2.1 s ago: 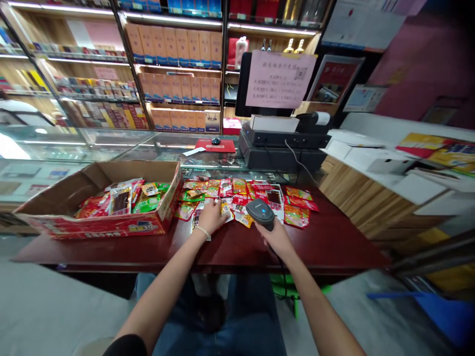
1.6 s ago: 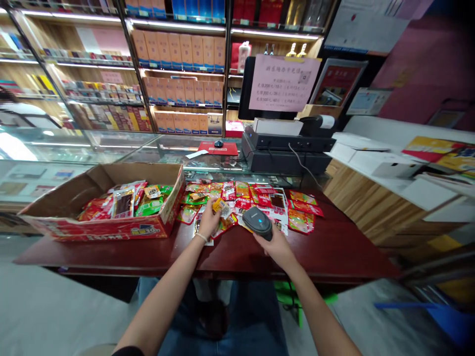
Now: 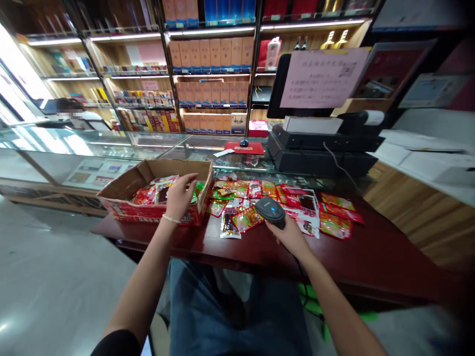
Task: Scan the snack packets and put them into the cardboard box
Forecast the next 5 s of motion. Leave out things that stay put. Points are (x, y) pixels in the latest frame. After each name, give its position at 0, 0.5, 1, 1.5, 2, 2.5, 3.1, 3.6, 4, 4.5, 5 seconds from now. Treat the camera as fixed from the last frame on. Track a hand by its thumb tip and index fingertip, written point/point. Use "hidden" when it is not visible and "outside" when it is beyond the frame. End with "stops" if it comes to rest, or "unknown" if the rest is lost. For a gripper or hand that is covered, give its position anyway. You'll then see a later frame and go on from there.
black handheld barcode scanner: (271, 211) (286, 219) (285, 221) (286, 221) (271, 209) (275, 207) (241, 194) (258, 216) (262, 221) (262, 221) (266, 219)
orange snack packet with red edges: (247, 219) (247, 219) (249, 215) (247, 213) (244, 203) (243, 197) (176, 185) stops
white packet with dark snack: (230, 224) (230, 224) (230, 224) (230, 224) (230, 224) (230, 224) (230, 224) (233, 226) (232, 224) (232, 232) (235, 245)
left hand: (196, 182)/(198, 177) (254, 231)/(250, 210) (251, 226)/(246, 212) (247, 219)/(242, 201) (241, 204)/(240, 202) (237, 197)/(236, 194) (176, 187)/(177, 180) (232, 228)/(232, 219) (236, 230)/(226, 221) (237, 253)/(234, 232) (234, 254)/(238, 248)
right hand: (267, 222)/(268, 214) (284, 231)/(285, 220) (283, 232)/(284, 223) (284, 233)/(286, 222) (269, 220)/(272, 212) (269, 217)/(272, 215) (234, 206)/(239, 205) (254, 227)/(259, 228) (258, 233)/(263, 233) (258, 234)/(262, 233) (262, 232)/(267, 233)

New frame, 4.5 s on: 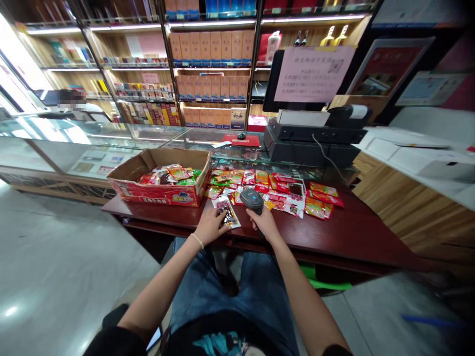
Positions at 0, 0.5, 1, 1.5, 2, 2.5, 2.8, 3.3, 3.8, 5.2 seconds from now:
black handheld barcode scanner: (252, 200) (255, 198) (264, 192) (258, 189) (261, 187) (257, 180) (266, 182) (312, 195) (307, 197) (272, 191)
white packet with dark snack: (226, 212) (229, 221) (232, 193) (226, 194) (228, 194) (181, 175) (169, 182) stops
long red snack packet: hidden hidden hidden hidden hidden hidden hidden (277, 197) (277, 197) (247, 185)
left hand: (230, 227)/(228, 211) (226, 226)/(230, 221) (228, 188)/(229, 188) (221, 185)/(228, 189) (231, 184)/(234, 184) (179, 165)/(184, 160) (201, 169)/(205, 166) (269, 195)/(271, 189) (272, 198)/(272, 195) (238, 187)/(238, 186)
right hand: (247, 209)/(252, 210) (251, 208)/(256, 210) (258, 200)/(263, 206) (254, 197)/(259, 197) (256, 195)/(261, 195) (251, 188)/(256, 190) (259, 191)/(264, 194) (303, 202)/(307, 209) (300, 202)/(303, 207) (267, 199)/(271, 198)

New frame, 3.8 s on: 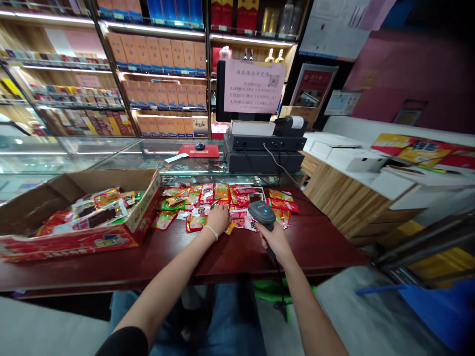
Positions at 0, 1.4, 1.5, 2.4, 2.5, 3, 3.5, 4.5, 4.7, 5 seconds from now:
black handheld barcode scanner: (262, 215) (226, 213) (226, 213) (189, 207) (191, 208) (265, 220) (293, 224) (226, 229) (227, 225) (204, 206)
long red snack packet: (236, 215) (203, 206) (202, 205) (114, 206) (119, 209) (113, 208) stops
small pink and white snack packet: (250, 223) (250, 223) (250, 223) (250, 223) (250, 223) (250, 223) (265, 230) (201, 210) (202, 205) (156, 192)
left hand: (232, 216)/(231, 213) (190, 211)/(192, 209) (189, 211)/(192, 208) (105, 206)/(111, 199) (114, 207)/(119, 199) (234, 224)/(238, 217) (266, 233)/(263, 236) (187, 202)/(203, 199) (197, 205)/(202, 201) (160, 196)/(162, 188)
right hand: (255, 222)/(260, 225) (221, 225)/(226, 221) (221, 225)/(226, 219) (181, 220)/(189, 215) (184, 221)/(191, 214) (257, 231)/(262, 228) (286, 234)/(290, 234) (220, 241)/(224, 230) (221, 239)/(226, 227) (198, 221)/(204, 211)

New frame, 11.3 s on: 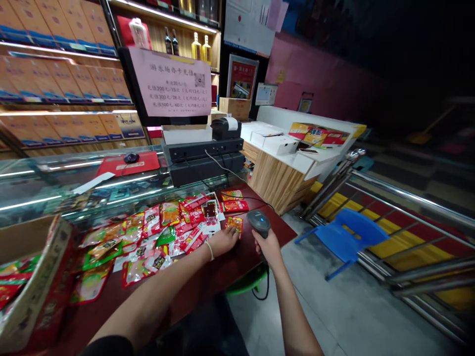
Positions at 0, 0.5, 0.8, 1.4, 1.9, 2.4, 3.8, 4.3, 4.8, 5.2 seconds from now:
black handheld barcode scanner: (258, 222) (244, 219) (216, 219) (181, 228) (178, 224) (166, 224) (216, 217) (188, 229) (190, 229) (160, 226)
orange and green snack packet with red edges: (235, 225) (197, 216) (152, 219) (146, 229) (132, 216) outside outside stops
long red snack packet: (235, 207) (235, 207) (235, 207) (235, 207) (235, 207) (235, 207) (187, 216) (164, 229) (160, 222) (38, 238)
left hand: (233, 238)/(237, 238) (187, 221)/(187, 220) (144, 233)/(144, 228) (139, 243)/(141, 237) (107, 234)/(109, 222) outside (176, 222)/(177, 219) (152, 239)/(153, 234) (144, 235)/(147, 228) outside/(0, 259)
right hand: (253, 229)/(257, 232) (237, 228)/(243, 230) (210, 230)/(217, 231) (176, 241)/(182, 230) (172, 237)/(179, 223) (159, 239)/(167, 229) (213, 228)/(216, 223) (185, 241)/(190, 228) (184, 241)/(191, 227) (155, 241)/(162, 228)

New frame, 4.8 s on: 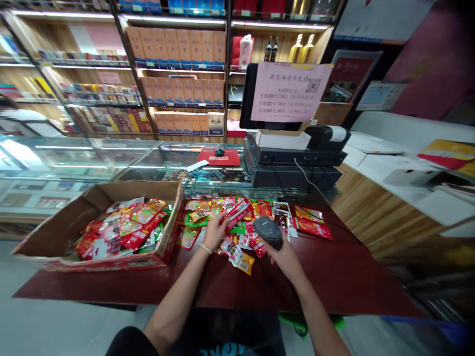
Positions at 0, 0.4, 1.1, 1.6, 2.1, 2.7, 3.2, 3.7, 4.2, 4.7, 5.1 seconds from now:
black handheld barcode scanner: (268, 231) (246, 218) (259, 220) (338, 253) (353, 260) (308, 241) (252, 240) (255, 234) (247, 222) (291, 236) (329, 248)
long red snack packet: (236, 213) (176, 194) (142, 231) (142, 231) (142, 231) (142, 231) (142, 231) (142, 231) hidden hidden hidden
long red snack packet: (314, 228) (314, 228) (314, 228) (314, 228) (321, 231) (258, 208) (227, 208) (225, 200) (139, 211) (148, 230) hidden
left hand: (227, 219)/(229, 214) (164, 209)/(166, 200) (200, 211)/(203, 204) (293, 227)/(297, 222) (305, 231)/(305, 231) (249, 218)/(244, 221) (223, 218)/(221, 218) (215, 214)/(213, 215) (148, 216)/(151, 209) (248, 217)/(253, 212) (288, 243)/(287, 223)
right hand: (262, 241)/(267, 230) (242, 229)/(245, 220) (255, 231)/(257, 224) (330, 260)/(333, 262) (344, 266)/(347, 270) (302, 250)/(306, 249) (250, 252)/(250, 238) (251, 245)/(254, 232) (242, 233)/(246, 226) unknown

